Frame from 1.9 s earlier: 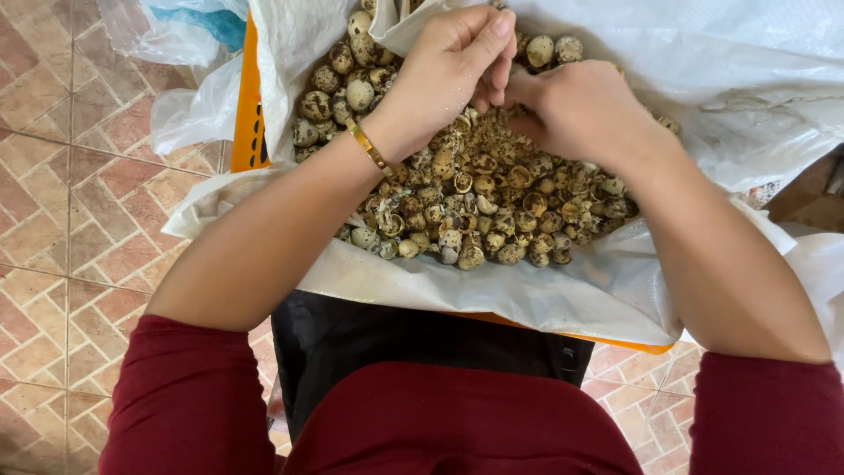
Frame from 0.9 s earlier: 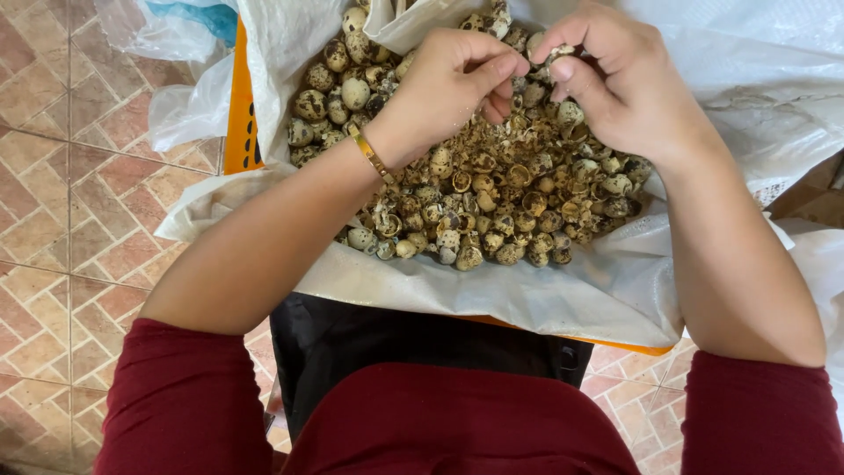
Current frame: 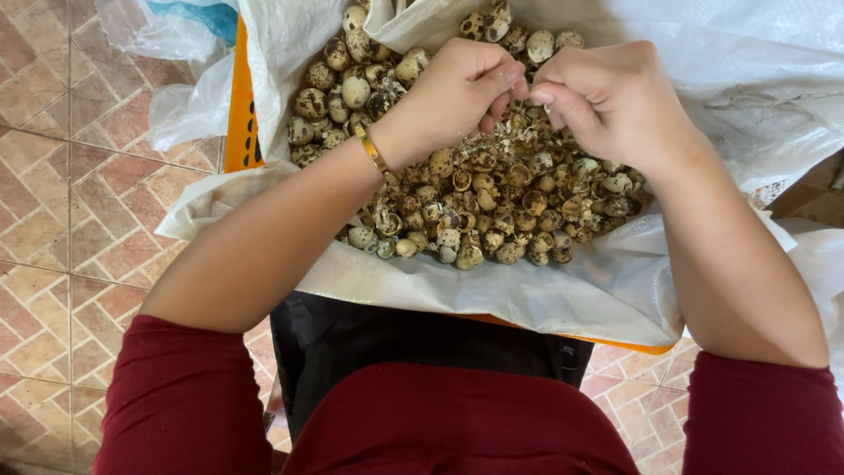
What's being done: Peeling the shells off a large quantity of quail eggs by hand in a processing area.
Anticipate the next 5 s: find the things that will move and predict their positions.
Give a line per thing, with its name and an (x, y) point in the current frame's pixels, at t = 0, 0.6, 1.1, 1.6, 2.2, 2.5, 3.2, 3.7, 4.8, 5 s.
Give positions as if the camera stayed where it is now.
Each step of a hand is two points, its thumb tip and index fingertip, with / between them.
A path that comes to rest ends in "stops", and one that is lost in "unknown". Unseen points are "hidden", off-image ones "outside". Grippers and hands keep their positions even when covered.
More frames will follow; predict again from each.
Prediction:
speckled quail eggshell piece: (551, 83) (531, 77) (528, 77) (525, 76) (566, 61) (566, 67) hidden hidden hidden hidden
left hand: (520, 68)/(522, 102) (526, 81)/(530, 101) (532, 71)/(535, 94) (521, 69)/(535, 87) (512, 67)/(542, 59) (528, 79)/(537, 97) (518, 40)/(506, 93) (507, 71)/(526, 92) (529, 70)/(535, 80) (520, 61)/(542, 57)
right hand: (536, 92)/(547, 112) (542, 69)/(525, 59) (567, 90)/(560, 102) (538, 80)/(525, 73) (577, 36)/(559, 54) (543, 76)/(547, 61) (545, 94)/(566, 118) (547, 92)/(518, 87) (528, 113)/(556, 126) (536, 121)/(527, 115)

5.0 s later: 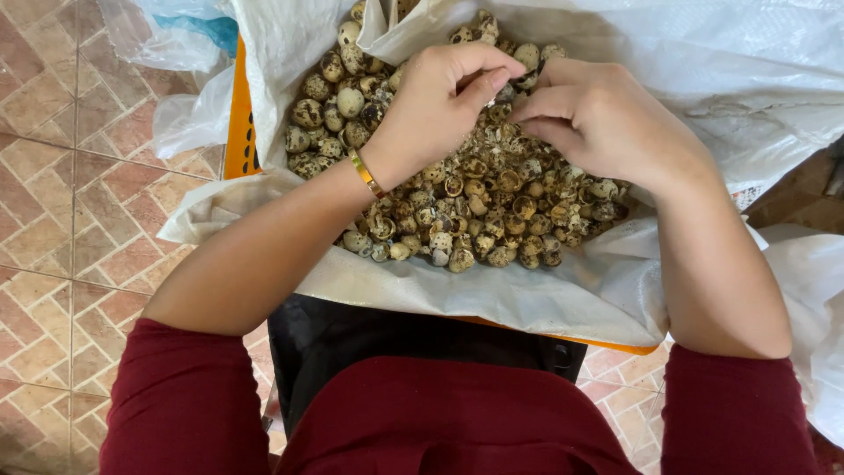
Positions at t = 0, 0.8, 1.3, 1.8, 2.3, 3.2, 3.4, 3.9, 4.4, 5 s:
speckled quail eggshell piece: hidden hidden hidden hidden hidden (514, 97) (519, 92) (561, 96) hidden hidden
left hand: (505, 73)/(526, 70) (499, 121)/(509, 107) (492, 104)/(502, 103) (521, 131)/(518, 143) (510, 99)/(506, 126) (502, 79)/(511, 105) (501, 96)/(515, 94) (500, 81)/(514, 101) (488, 84)/(480, 107) (513, 88)/(520, 113)
right hand: (522, 129)/(514, 124) (505, 135)/(500, 118) (515, 138)/(507, 131) (502, 148)/(529, 122) (490, 169)/(531, 147) (530, 93)/(517, 58) (549, 79)/(496, 69) (548, 58)/(529, 73) (519, 111)/(515, 124) (495, 127)/(507, 145)

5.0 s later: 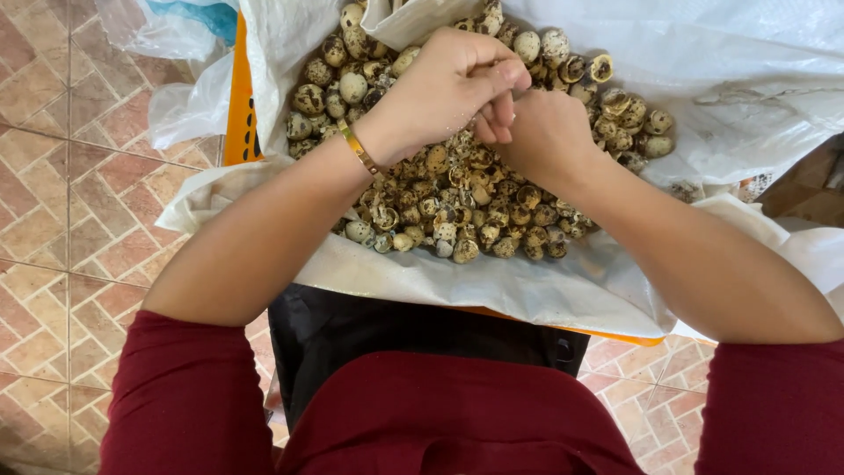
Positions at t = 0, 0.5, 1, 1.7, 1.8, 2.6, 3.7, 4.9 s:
left hand: (520, 73)/(527, 99) (505, 18)/(471, 93) (496, 71)/(524, 72) (521, 54)/(505, 103) (519, 42)/(492, 99) (502, 80)/(533, 59) (519, 62)/(517, 99) (530, 67)/(491, 110)
right hand: (499, 116)/(511, 134) (504, 126)/(515, 122) (523, 108)/(501, 81) (550, 50)/(527, 63) (547, 53)/(525, 53) (544, 56)/(524, 52) (524, 61)/(512, 78) (540, 79)/(546, 106)

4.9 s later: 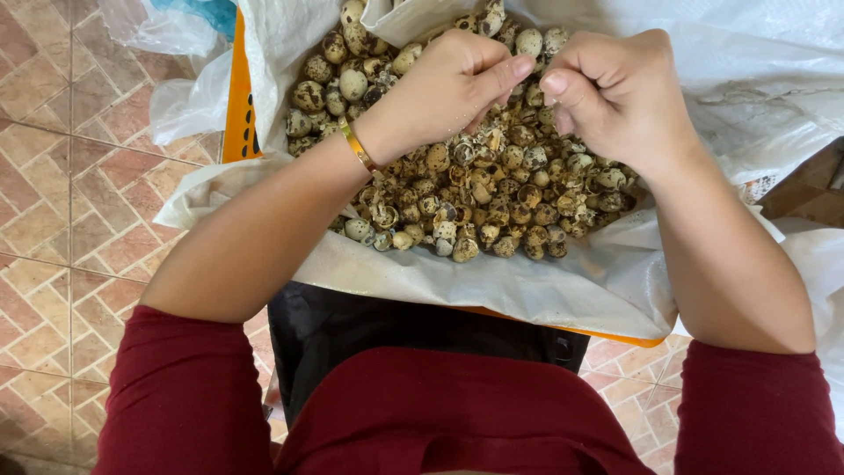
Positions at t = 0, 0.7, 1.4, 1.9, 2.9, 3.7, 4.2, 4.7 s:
speckled quail eggshell piece: hidden hidden (564, 87) (554, 98) (538, 116) (553, 106) (559, 96) (542, 108)
left hand: (535, 65)/(495, 107) (518, 89)/(532, 99) (532, 67)/(507, 114) (526, 89)/(534, 105) (535, 121)/(529, 108) (542, 91)/(539, 111) (548, 112)/(512, 116) (541, 101)/(503, 97)
right hand: (545, 77)/(550, 104) (527, 83)/(519, 69) (573, 64)/(575, 111) (543, 74)/(537, 88) (520, 121)/(535, 110) (531, 106)/(563, 102) (567, 82)/(551, 121) (527, 112)/(549, 110)

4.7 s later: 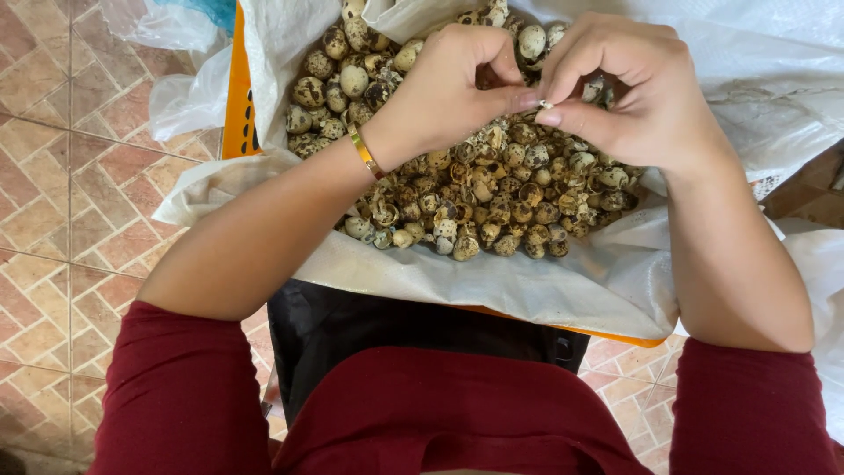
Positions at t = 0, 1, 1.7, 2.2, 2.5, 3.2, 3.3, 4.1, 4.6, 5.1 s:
left hand: (544, 98)/(505, 93) (528, 34)/(509, 98) (544, 104)/(502, 91) (529, 60)/(523, 78) (539, 109)/(506, 101) (529, 29)/(515, 77) (514, 49)/outside (515, 101)/(524, 102) (498, 137)/(505, 135) (481, 162)/(517, 136)
right hand: (529, 108)/(552, 106) (543, 85)/(559, 81) (564, 78)/(573, 89) (561, 71)/(533, 67) (548, 93)/(542, 94) (505, 124)/(516, 129) (496, 132)/(517, 146) (570, 46)/(579, 53) (546, 60)/(545, 51) (553, 44)/(544, 52)

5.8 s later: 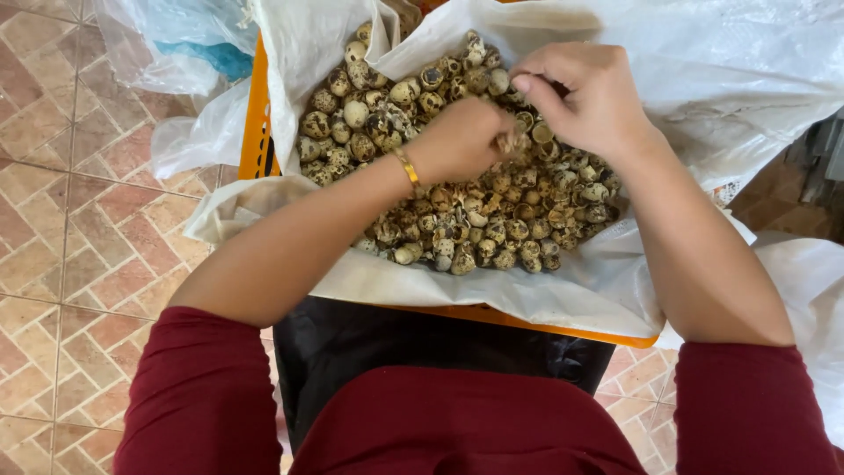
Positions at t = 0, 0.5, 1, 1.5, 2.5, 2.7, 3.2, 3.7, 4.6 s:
handful of crushed eggshells: (509, 140) (493, 105) (519, 83) (509, 89) (543, 72) (530, 86) (527, 73) (522, 95) (509, 109)
left hand: (516, 156)/(510, 164) (513, 101)/(512, 96) (513, 44)/(525, 92) (458, 21)/(489, 44) (445, 10)/(472, 48) (447, 11)/(471, 51) (450, 17)/(471, 53) stops
right hand: (516, 75)/(513, 78) (468, 154)/(470, 42) (518, 55)/(499, 71) (522, 78)/(504, 114) (532, 74)/(515, 88) (513, 88)/(497, 95) (518, 86)/(497, 30) (510, 92)/(493, 102) (508, 105)/(486, 115)

